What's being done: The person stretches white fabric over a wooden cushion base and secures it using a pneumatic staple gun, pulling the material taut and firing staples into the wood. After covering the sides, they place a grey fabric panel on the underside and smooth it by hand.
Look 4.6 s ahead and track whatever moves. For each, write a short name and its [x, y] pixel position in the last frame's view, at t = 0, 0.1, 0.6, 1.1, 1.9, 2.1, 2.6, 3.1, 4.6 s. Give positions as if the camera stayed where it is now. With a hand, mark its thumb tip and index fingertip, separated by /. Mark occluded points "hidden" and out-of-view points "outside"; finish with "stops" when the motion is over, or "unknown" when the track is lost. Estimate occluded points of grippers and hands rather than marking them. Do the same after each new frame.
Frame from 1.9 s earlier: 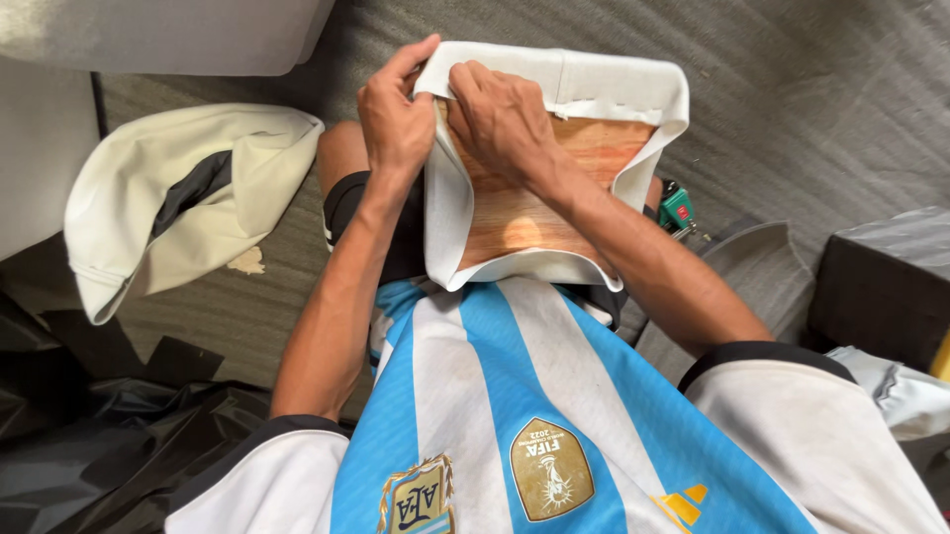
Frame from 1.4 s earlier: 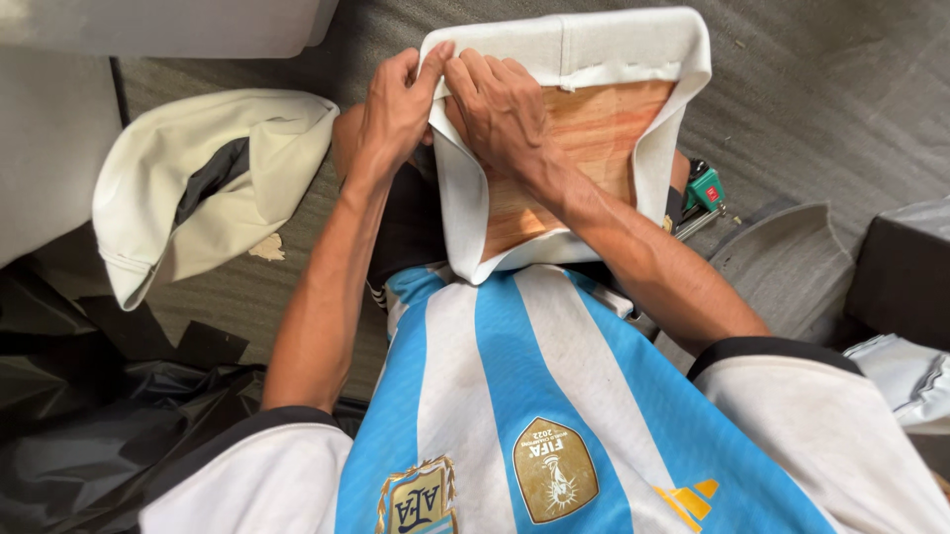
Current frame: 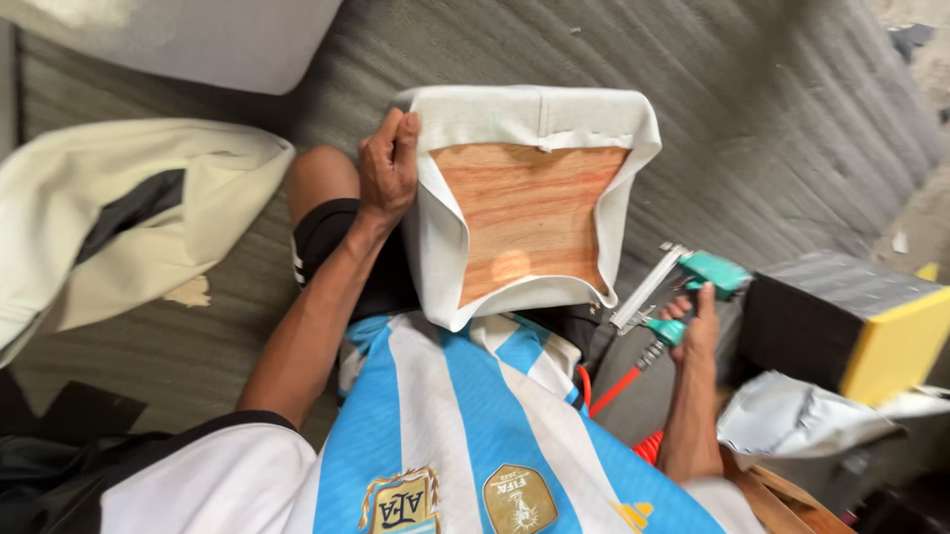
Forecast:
wooden cushion base with white fabric cover: [522, 205] [527, 204] [479, 198] [447, 188] [477, 192] [481, 184] [477, 186] [510, 195] [603, 239]
green pneumatic staple gun: [690, 285] [728, 282] [476, 167] [355, 151] [482, 209] [394, 181] [382, 170] [696, 312] hidden
left hand: [410, 119]/[407, 153] [414, 117]/[412, 150] [405, 115]/[406, 141] [400, 108]/[408, 136] [394, 103]/[408, 123] [392, 103]/[412, 125] [392, 101]/[408, 115] [350, 74]/[371, 93] [497, 168]/[512, 114]
right hand: [706, 279]/[692, 283] [753, 286]/[721, 283] [523, 170]/[526, 183] [437, 162]/[449, 182] [536, 197]/[533, 211] [436, 164]/[453, 188] [411, 155]/[431, 178] [688, 293]/[675, 309] [595, 240]/[580, 227]

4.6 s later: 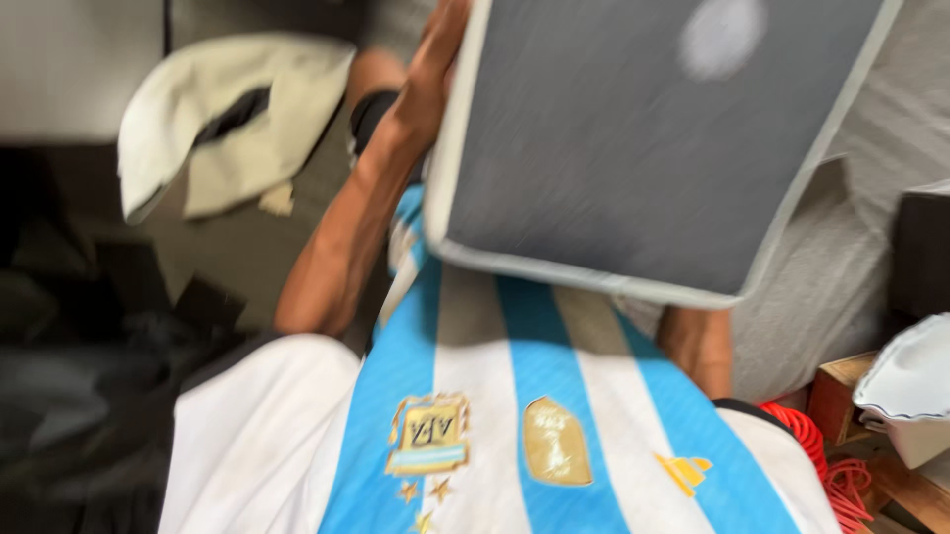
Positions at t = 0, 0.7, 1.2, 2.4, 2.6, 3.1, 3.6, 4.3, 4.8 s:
wooden cushion base with white fabric cover: [653, 141] [572, 161] [548, 88] [581, 55] [529, 50] [529, 76] [528, 66] [512, 91] [499, 91]
left hand: [478, 23]/outside outside [489, 26]/[522, 50] [472, 52]/[468, 8] [440, 125]/[435, 96] outside [458, 121]/[413, 83] outside [590, 69]/outside
right hand: [658, 158]/[645, 149] [674, 120]/[670, 107] [717, 81]/[707, 64] [629, 128]/[666, 114] [609, 76]/[652, 35] [605, 129]/[680, 123] [606, 70]/[673, 26] outside outside

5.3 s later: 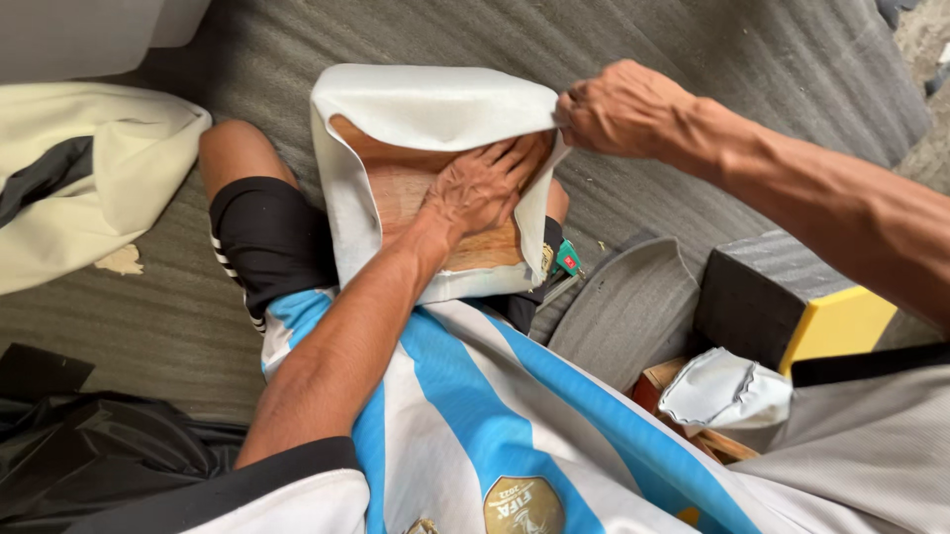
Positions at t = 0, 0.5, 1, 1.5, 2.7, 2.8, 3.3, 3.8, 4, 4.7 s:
green pneumatic staple gun: [566, 267] [566, 267] [566, 267] [566, 267] [673, 248] [671, 210] [582, 178] [654, 223] [608, 240] [580, 251]
left hand: [515, 192]/[542, 137] [524, 177]/[544, 161] [541, 211]/[577, 97] [545, 186]/[571, 110] [550, 172]/[561, 114] [549, 171]/[557, 114] [538, 174]/[537, 144] [477, 164]/[506, 144] [461, 139]/[481, 99] [480, 199]/[494, 156]
right hand: [567, 129]/[584, 113] [571, 140]/[579, 124] [580, 148]/[584, 132] [580, 162]/[582, 133] [689, 284]/[657, 284] [688, 237]/[648, 240] [601, 176]/[578, 194] [643, 227]/[627, 242] [593, 238]/[602, 240] [515, 105]/[525, 86]

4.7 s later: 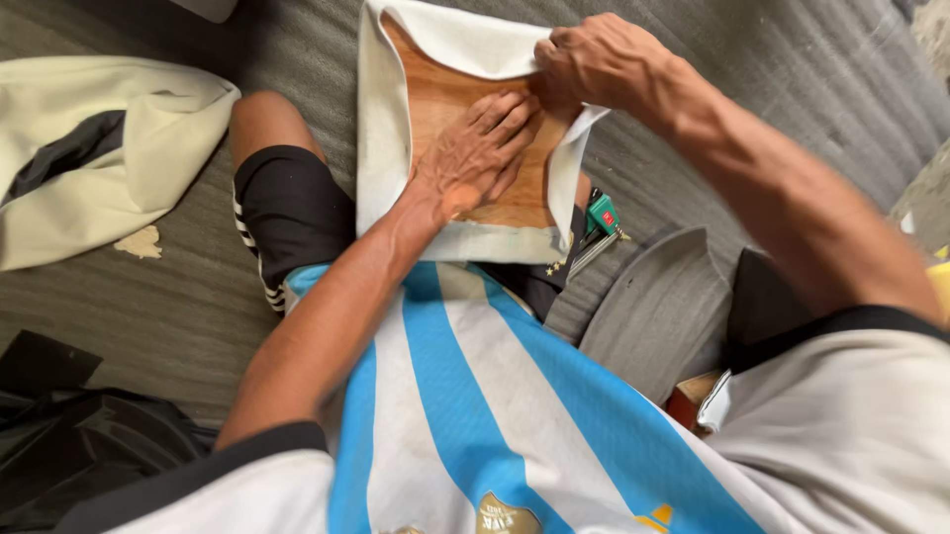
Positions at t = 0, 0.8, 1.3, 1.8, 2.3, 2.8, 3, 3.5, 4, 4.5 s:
wooden cushion base with white fabric cover: [472, 133] [487, 151] [484, 148] [483, 142] [469, 131] [474, 121] [478, 121] [503, 137] [515, 141] [475, 143]
green pneumatic staple gun: [600, 223] [600, 223] [599, 214] [677, 240] [604, 111] [574, 101] [569, 99] [656, 217] [628, 210] [628, 210]
left hand: [518, 159]/[537, 113] [538, 146]/[564, 54] [537, 138]/[557, 83] [535, 141]/[553, 83] [532, 134]/[541, 76] [529, 136]/[528, 90] [524, 147]/[523, 110] [437, 37]/outside [400, 31]/[400, 34] [483, 151]/[488, 115]
right hand: [552, 75]/[563, 57] [550, 114]/[557, 96] [580, 205]/[620, 222] [700, 239]/[668, 248] [602, 100]/[588, 127] [578, 86]/[567, 120] [574, 77]/[566, 118] [634, 213]/[656, 210] [455, 79]/[478, 23] [432, 31]/[445, 8]

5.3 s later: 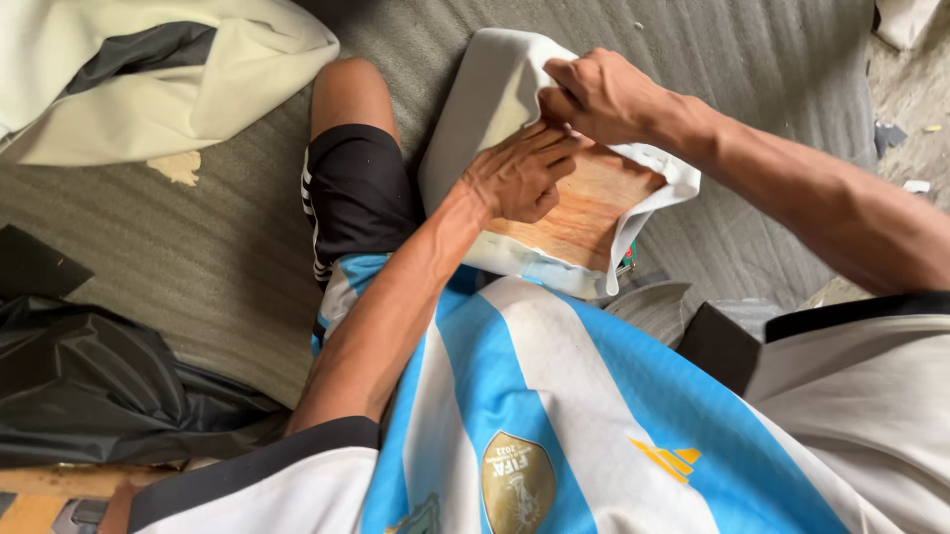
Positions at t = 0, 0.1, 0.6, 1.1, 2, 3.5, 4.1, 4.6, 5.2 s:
wooden cushion base with white fabric cover: [552, 171] [553, 171] [594, 180] [597, 186] [598, 194] [544, 157] [568, 164] [610, 181] [653, 190]
green pneumatic staple gun: [628, 260] [628, 260] [628, 260] [628, 260] [658, 301] [623, 130] [675, 187] [604, 308] [611, 299]
left hand: [552, 187]/[563, 168] [551, 187]/[564, 167] [570, 46]/[535, 59] [565, 86]/[519, 93] [549, 78]/[515, 108] [522, 64]/[512, 89] [518, 60]/[502, 93] [576, 120]/[547, 49] [735, 137]/[744, 130]
right hand: [550, 99]/[570, 96] [547, 102]/[558, 104] [554, 107]/[568, 111] [570, 149]/[583, 147] [682, 308]/[660, 301] [621, 137]/[597, 165] [675, 207]/[656, 205] [608, 289]/[607, 292] [636, 257]/[620, 252]

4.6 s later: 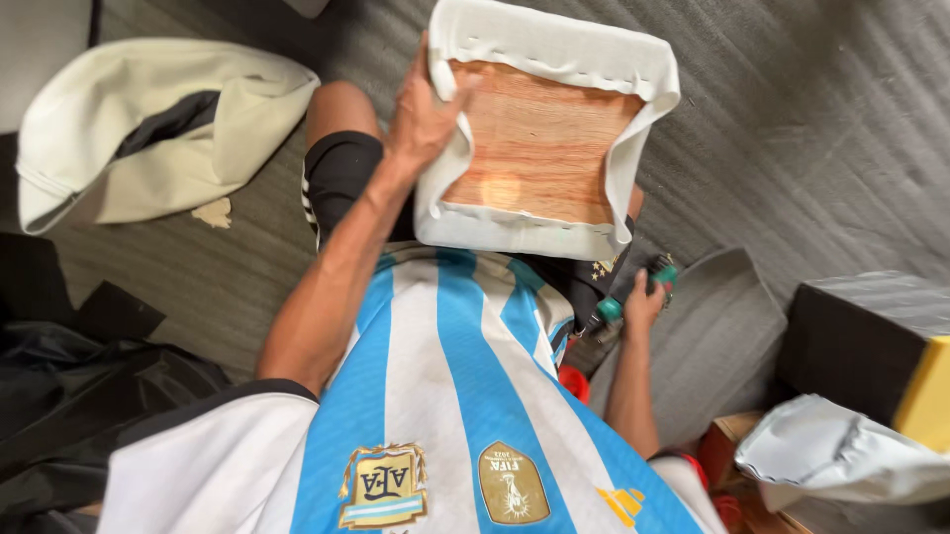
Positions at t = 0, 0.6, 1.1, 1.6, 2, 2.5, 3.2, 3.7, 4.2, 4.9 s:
wooden cushion base with white fabric cover: [542, 133] [538, 118] [506, 98] [505, 92] [519, 104] [518, 108] [523, 112] [518, 94] [494, 91] [490, 92]
green pneumatic staple gun: [641, 289] [638, 276] [638, 276] [638, 276] [638, 276] [638, 276] [638, 276] [638, 276] [646, 269] [661, 76]
left hand: [473, 82]/[432, 28] [603, 32]/[613, 21] [640, 39]/[635, 17] [617, 22]/[621, 34] [634, 54]/outside [625, 70]/[656, 44] [636, 83]/[647, 65] [619, 116]/[639, 52] [604, 117]/[616, 54] [591, 115]/[600, 75]
right hand: [640, 267]/[645, 272] [589, 204]/[576, 205] [596, 114]/[634, 92] [634, 50]/[671, 13] [637, 43]/[643, 37] [634, 96]/[673, 63] [646, 95]/[670, 65] [642, 216]/[668, 221] [654, 258]/[634, 257] [670, 56]/[642, 95]

